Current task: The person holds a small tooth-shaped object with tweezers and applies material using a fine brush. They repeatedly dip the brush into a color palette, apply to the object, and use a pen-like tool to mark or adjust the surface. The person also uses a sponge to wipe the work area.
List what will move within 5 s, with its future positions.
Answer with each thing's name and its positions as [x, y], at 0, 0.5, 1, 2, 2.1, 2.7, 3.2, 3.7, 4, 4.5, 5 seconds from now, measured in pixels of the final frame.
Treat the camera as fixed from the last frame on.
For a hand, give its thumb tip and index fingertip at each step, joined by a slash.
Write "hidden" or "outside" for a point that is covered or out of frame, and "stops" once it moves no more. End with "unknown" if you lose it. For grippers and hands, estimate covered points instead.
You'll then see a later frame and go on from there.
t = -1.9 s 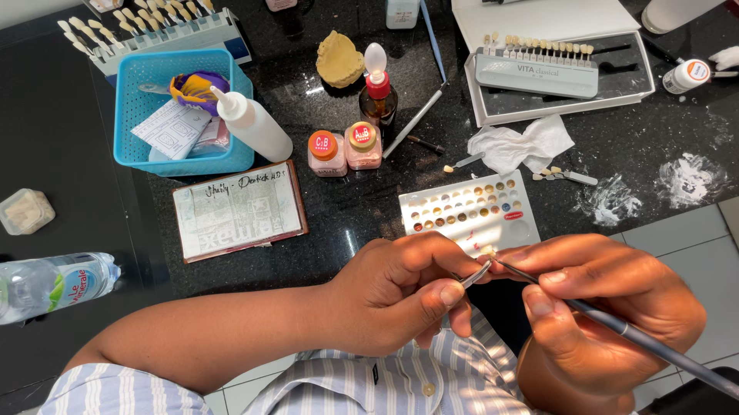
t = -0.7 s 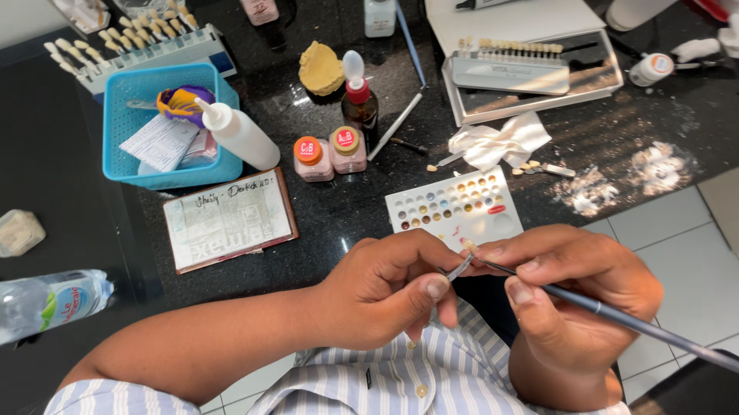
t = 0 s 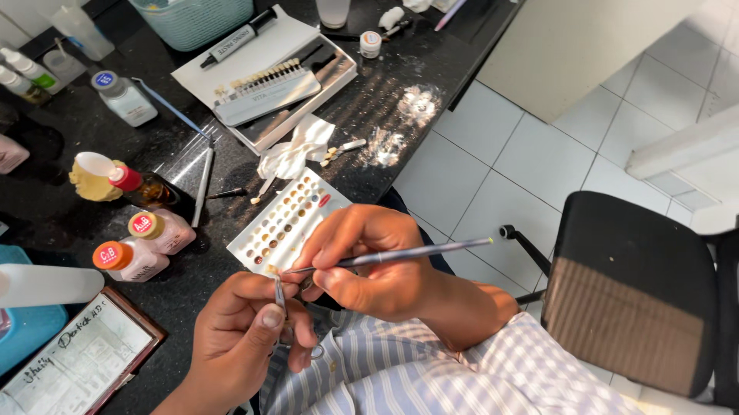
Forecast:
fine brush with dark blue handle: [390, 256] [428, 268] [393, 240] [375, 226] [374, 225] [376, 230] [378, 235] [387, 247] [380, 240] [357, 243] [392, 134]
metal locking forceps: [282, 309] [313, 306] [295, 283] [302, 275] [303, 275] [301, 273] [301, 272] [296, 270] [291, 268] [266, 259] [254, 261]
small tooth crown: [271, 270] [310, 263] [295, 247] [301, 243] [301, 242] [302, 241] [302, 242] [300, 243] [295, 243] [269, 234] [252, 234]
left hand: [269, 310]/[286, 292] [296, 309]/[318, 293] [282, 290]/[301, 273] [295, 283]/[309, 265] [293, 284]/[308, 264] [294, 280]/[311, 257] [296, 283]/[305, 253] [292, 283]/[299, 259] [291, 285]/[288, 256] [268, 279]/[251, 244] [258, 274]/[251, 244]
right hand: [326, 273]/[330, 260] [354, 271]/[356, 263] [331, 248]/[335, 235] [324, 239]/[328, 222] [322, 236]/[329, 221] [321, 242]/[325, 231] [324, 243]/[326, 224] [323, 253]/[334, 237] [328, 243]/[336, 222] [318, 247]/[324, 227] [361, 139]/[364, 145]

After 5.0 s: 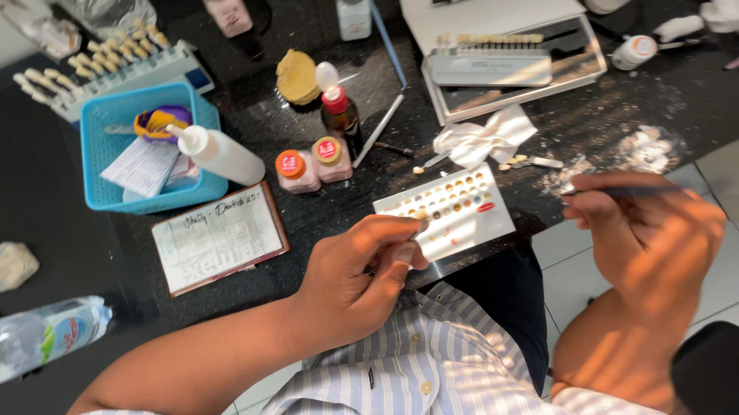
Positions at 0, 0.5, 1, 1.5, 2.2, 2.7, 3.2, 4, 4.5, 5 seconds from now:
fine brush with dark blue handle: [629, 190] [480, 146] [474, 156] stops
metal locking forceps: [409, 242] [409, 243] [359, 207] [332, 249] [366, 220] [379, 205] [383, 222] [356, 241] [353, 232] [401, 231]
small tooth crown: [420, 216] [415, 216] [356, 176] [311, 210] [341, 191] [352, 178] [360, 194] [335, 213] [338, 210] [410, 208]
beige honeycomb firing tray: hidden hidden hidden hidden hidden hidden outside [575, 133] stops
left hand: [404, 254]/[417, 227] [405, 251]/[417, 239] [352, 223]/[365, 207] [326, 257]/[335, 236] [356, 216]/[370, 196] [369, 204]/[379, 191] [376, 224]/[387, 205] [347, 243]/[360, 228] [347, 241]/[361, 223] [397, 236]/[409, 224]
right hand: [584, 174]/[575, 178] [505, 156]/[526, 136] [642, 179]/[633, 165] outside outside unknown

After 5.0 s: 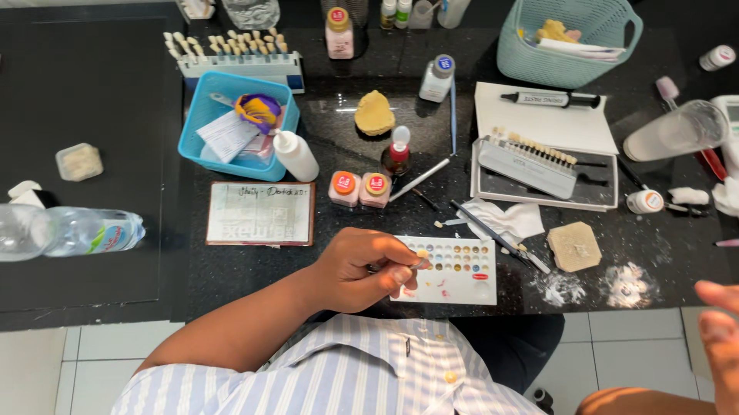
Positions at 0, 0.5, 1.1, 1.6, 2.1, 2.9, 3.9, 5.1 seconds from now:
metal locking forceps: [409, 270] [402, 286] [395, 266] [398, 258] [398, 269] [399, 253] [379, 257] [377, 257]
small tooth crown: [423, 255] [414, 274] [399, 252] [401, 240] [400, 251] [401, 232] [370, 229] [364, 232]
black firing paste syringe with green and white label: [550, 99] [550, 99] [550, 99] [542, 81] [440, 282] [422, 263] [427, 276] [632, 316]
left hand: [404, 272]/[417, 267] [400, 284]/[411, 277] [388, 272]/[400, 267] [391, 264]/[406, 259] [390, 271]/[404, 265] [387, 263]/[406, 254] [370, 261]/[390, 245] [371, 264]/[385, 247]

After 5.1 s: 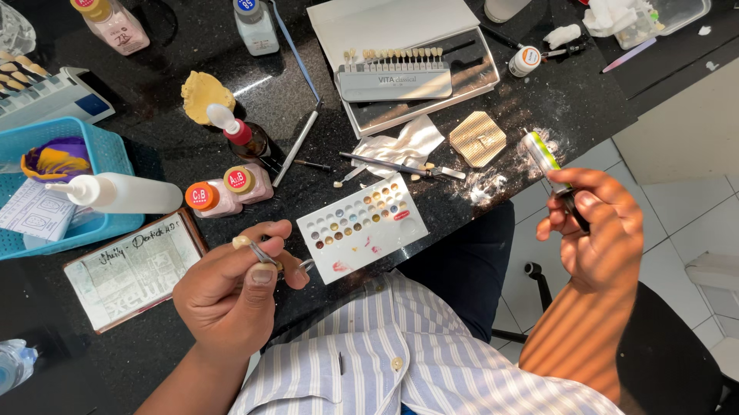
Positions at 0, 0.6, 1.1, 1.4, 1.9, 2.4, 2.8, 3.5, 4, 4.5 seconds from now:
black firing paste syringe with green and white label: [557, 179] [538, 173] [535, 171] [568, 171] [639, 151] [614, 140] [564, 126] [558, 128] [557, 127] hidden
left hand: [267, 272]/[275, 245] [271, 269]/[280, 246] [273, 270]/[281, 247] [274, 271]/[283, 251] [266, 278]/[275, 250] [265, 277]/[273, 249] [261, 282]/[265, 255] [261, 281]/[264, 257] [263, 280]/[267, 253] [267, 278]/[275, 251]
right hand: [593, 194]/[561, 187] [600, 173]/[560, 185] [594, 171]/[558, 178] [619, 185]/[582, 179] [653, 167]/[646, 139] [702, 150]/[655, 117] [659, 116]/[594, 114] [644, 114]/[583, 124] [642, 113]/[582, 125] unknown

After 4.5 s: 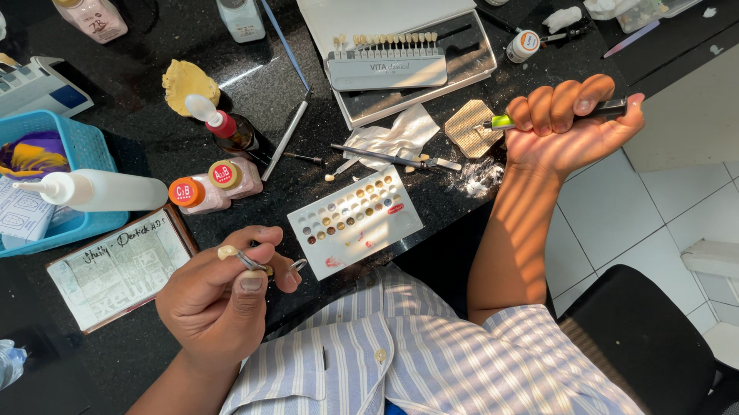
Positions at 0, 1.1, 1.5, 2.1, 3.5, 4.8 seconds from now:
metal locking forceps: [257, 266] [260, 267] [261, 267] [262, 266] [262, 267] [270, 239]
small tooth crown: [227, 251] [230, 254] [231, 253] [233, 254] [234, 253] [236, 225]
black firing paste syringe with green and white label: hidden [555, 115] [555, 115] [554, 115] [634, 102] [556, 95]
left hand: [255, 277]/[263, 249] [256, 279]/[264, 248] [256, 281]/[264, 249] [258, 279]/[266, 248] [259, 277]/[266, 247] [270, 242]/[269, 221]

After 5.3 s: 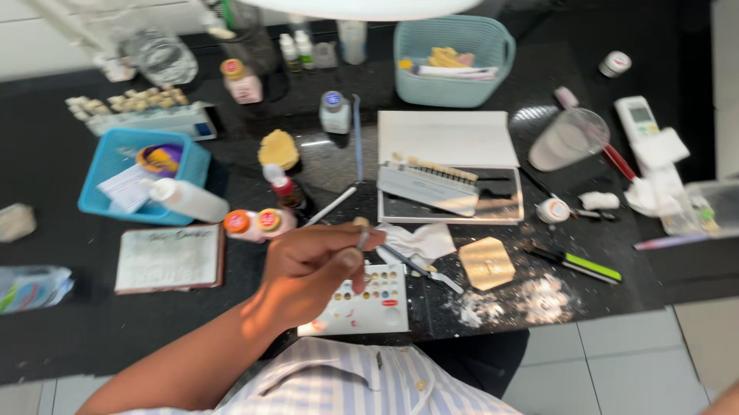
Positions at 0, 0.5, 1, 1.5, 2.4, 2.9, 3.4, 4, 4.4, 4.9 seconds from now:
fine brush with dark blue handle: [402, 259] [402, 259] [402, 259] [402, 259] [402, 259] [402, 259] [402, 259] [402, 259] [388, 240] [482, 277]
metal locking forceps: [360, 247] [359, 302] [284, 341] [258, 346] [238, 348] [274, 317] [254, 359] [263, 352] [271, 344] [273, 356]
small tooth crown: [360, 224] [368, 280] [292, 317] [268, 336] [250, 345] [274, 303] [251, 348] [262, 339] [275, 328] [292, 329]
angled metal tweezers: outside [599, 290] [399, 331] [325, 358] [381, 278] [328, 268] [349, 236] [336, 240] [326, 243] [326, 243]
left hand: [352, 255]/[372, 241] [343, 303]/[369, 302] [274, 344]/[290, 343] [253, 353]/[266, 343] [257, 348]/[265, 334] [273, 319]/[286, 307] [249, 363]/[266, 355] [256, 360]/[272, 348] [262, 350]/[283, 343] [267, 354]/[274, 367]

